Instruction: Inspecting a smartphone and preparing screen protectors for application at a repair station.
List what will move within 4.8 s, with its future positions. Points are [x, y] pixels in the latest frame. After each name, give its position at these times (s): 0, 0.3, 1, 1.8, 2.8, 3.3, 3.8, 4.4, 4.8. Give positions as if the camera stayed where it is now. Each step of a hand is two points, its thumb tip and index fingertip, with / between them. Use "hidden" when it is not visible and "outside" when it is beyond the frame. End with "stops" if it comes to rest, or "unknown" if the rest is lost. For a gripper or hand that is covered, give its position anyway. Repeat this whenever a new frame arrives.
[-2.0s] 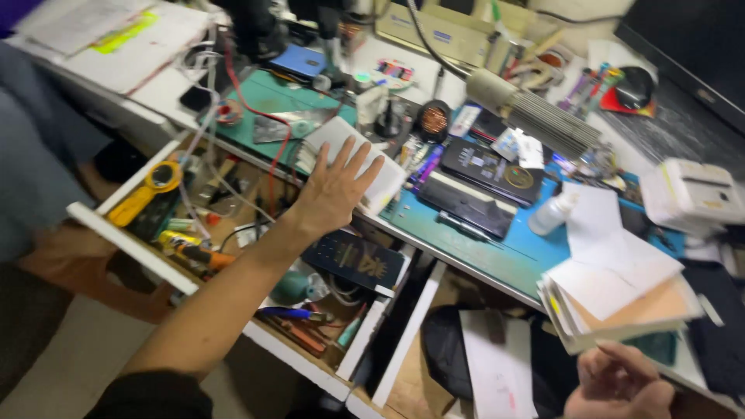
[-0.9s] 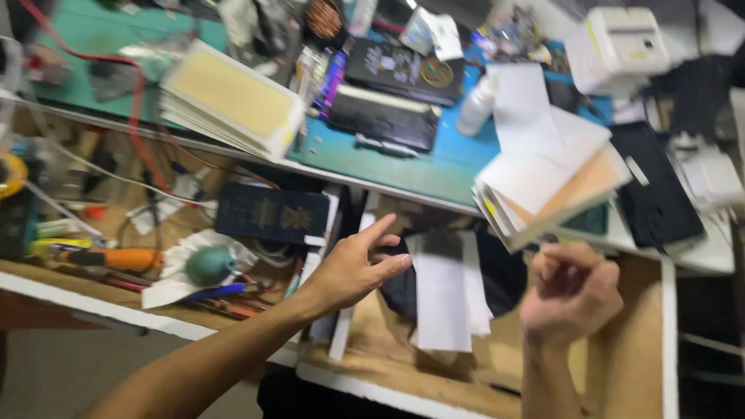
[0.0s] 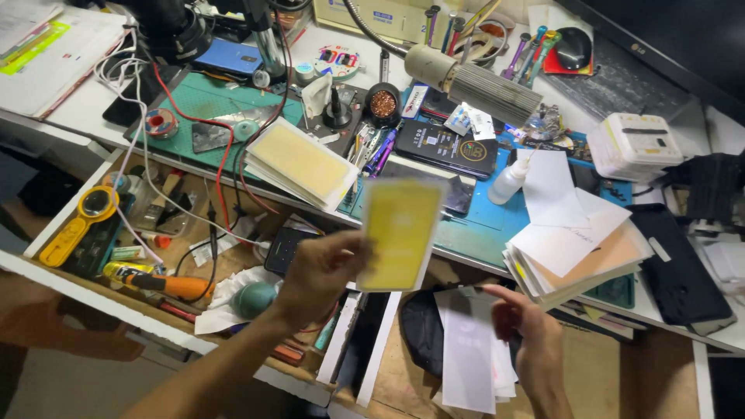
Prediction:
yellow 9D screen protector: [399, 235] [335, 163] [307, 182] [320, 167] [401, 251] [448, 312] [448, 312] [437, 259] [383, 181]
white screen protector sleeve: [399, 235] [335, 163] [307, 182] [320, 167] [401, 251] [449, 312] [448, 313] [444, 318] [444, 321]
stack of sleeved screen protectors: [300, 164] [300, 164] [312, 185] [322, 172] [295, 166] stops
left hand: [367, 248]/[375, 237] [315, 177]/[324, 171] [291, 202]/[332, 154] [307, 198]/[329, 154] [384, 224]/[395, 221] [433, 257]/[441, 233] [449, 249]/[431, 269] [434, 200]/[436, 202] [367, 192]/[375, 181]
right hand: [533, 304]/[489, 290] [488, 303]/[471, 277] [471, 313]/[457, 299] [468, 314]/[453, 302] [452, 317]/[424, 299] [473, 312]/[452, 323] [468, 314]/[453, 328] [463, 315]/[443, 325] [462, 315]/[446, 317]

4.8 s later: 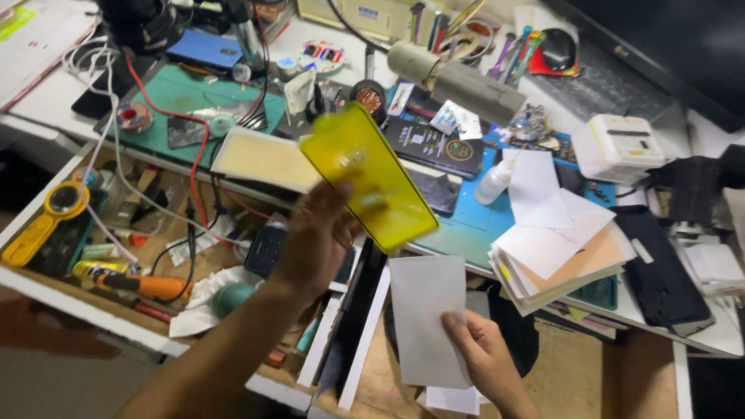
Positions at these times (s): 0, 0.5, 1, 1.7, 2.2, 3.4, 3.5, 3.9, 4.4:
yellow 9D screen protector: [369, 178] [273, 275] [308, 286] [274, 257] [299, 289] [303, 271] [302, 270] [305, 268] [305, 263]
white screen protector sleeve: [431, 321] [434, 361] [363, 351] [365, 344] [357, 358] [351, 351] [352, 351] stops
left hand: [351, 190]/[360, 178] [282, 287]/[305, 276] [286, 327]/[305, 271] [232, 255]/[239, 261] [248, 290]/[231, 272] [248, 274]/[243, 283] [249, 273]/[245, 282] [250, 271]/[246, 280] [250, 268]/[249, 276]
right hand: [448, 315]/[433, 317] [420, 318]/[411, 341] [348, 299]/[339, 313] [357, 289]/[352, 294] [348, 310]/[333, 325] [337, 298]/[326, 323] [338, 298]/[326, 324] [339, 296]/[328, 321] [341, 292]/[334, 323]

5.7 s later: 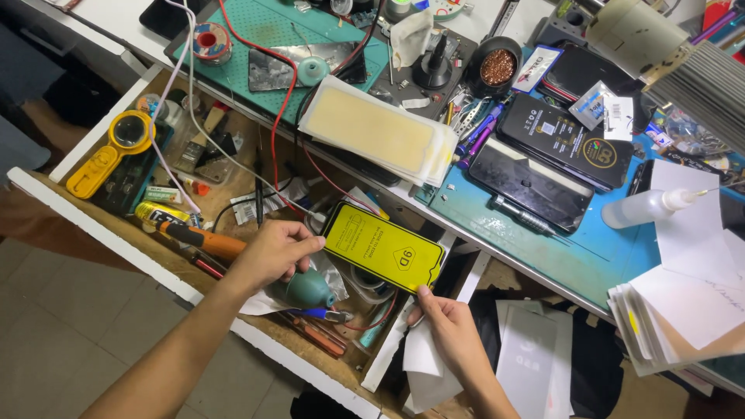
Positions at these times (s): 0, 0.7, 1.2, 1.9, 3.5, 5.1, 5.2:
yellow 9D screen protector: [383, 247] [381, 249] [388, 252] [353, 168] [575, 298] [536, 240] [515, 234]
white screen protector sleeve: [428, 363] [427, 362] [438, 368] [506, 334] hidden hidden [538, 360]
left hand: [322, 241]/[313, 254] [322, 244]/[315, 253] [349, 265]/[374, 231] [335, 204]/[334, 192] [569, 312]/[575, 288] [524, 255]/[522, 237] [507, 249]/[497, 237]
right hand: [420, 289]/[408, 326] [421, 288]/[408, 327] [418, 304]/[412, 333] [524, 307]/[521, 282] unknown

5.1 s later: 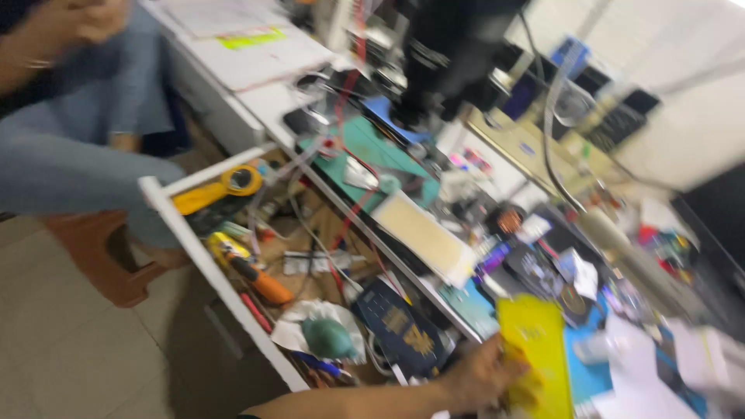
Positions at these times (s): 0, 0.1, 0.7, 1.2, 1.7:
yellow 9D screen protector: [536, 355] [519, 347] [534, 369] [552, 386] [551, 387]
left hand: [526, 363]/[524, 351] [512, 357]/[504, 345] [525, 393]/[528, 368] [548, 407]/[544, 390] [547, 410]/[540, 392]
right hand: [512, 397]/[515, 398] outside outside outside outside

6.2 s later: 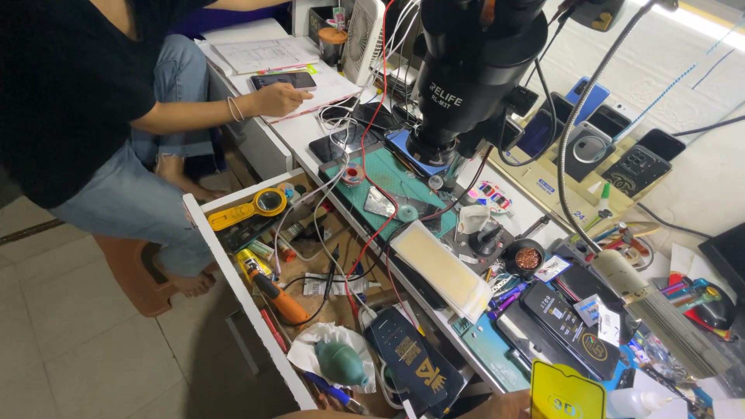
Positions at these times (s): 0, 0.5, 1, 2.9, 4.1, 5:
yellow 9D screen protector: hidden hidden [533, 402] outside hidden outside

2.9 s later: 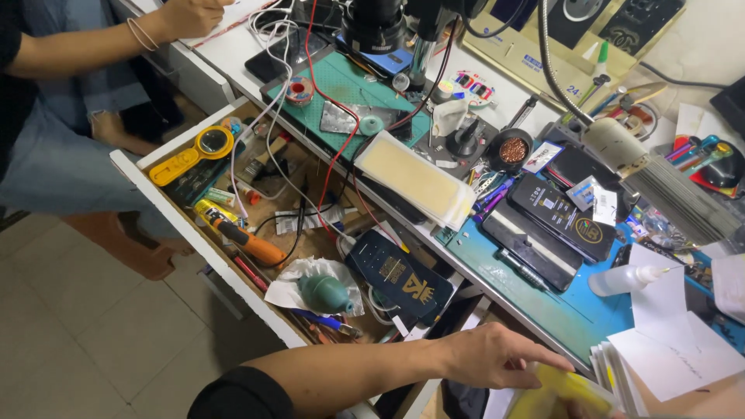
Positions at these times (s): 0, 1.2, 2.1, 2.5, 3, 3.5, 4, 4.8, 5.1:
yellow 9D screen protector: [561, 398] hidden [598, 382] [607, 348] [609, 396] [493, 257] [414, 180] [423, 175] [413, 181]
white screen protector sleeve: [553, 402] hidden [598, 382] [607, 349] [609, 398] [493, 257] [414, 180] [423, 175] [413, 181]
stack of sleeved screen protectors: [416, 180] [416, 180] [416, 180] [416, 180] [416, 180] [416, 180] [416, 180] [428, 188] [419, 203]
left hand: [536, 383]/[569, 366] [553, 371]/[599, 373] [535, 367]/[544, 362] [558, 356]/[562, 346] [552, 385]/[555, 342] [440, 287]/[483, 245] [383, 214]/[418, 176] [400, 190]/[424, 172] [376, 209]/[420, 174]

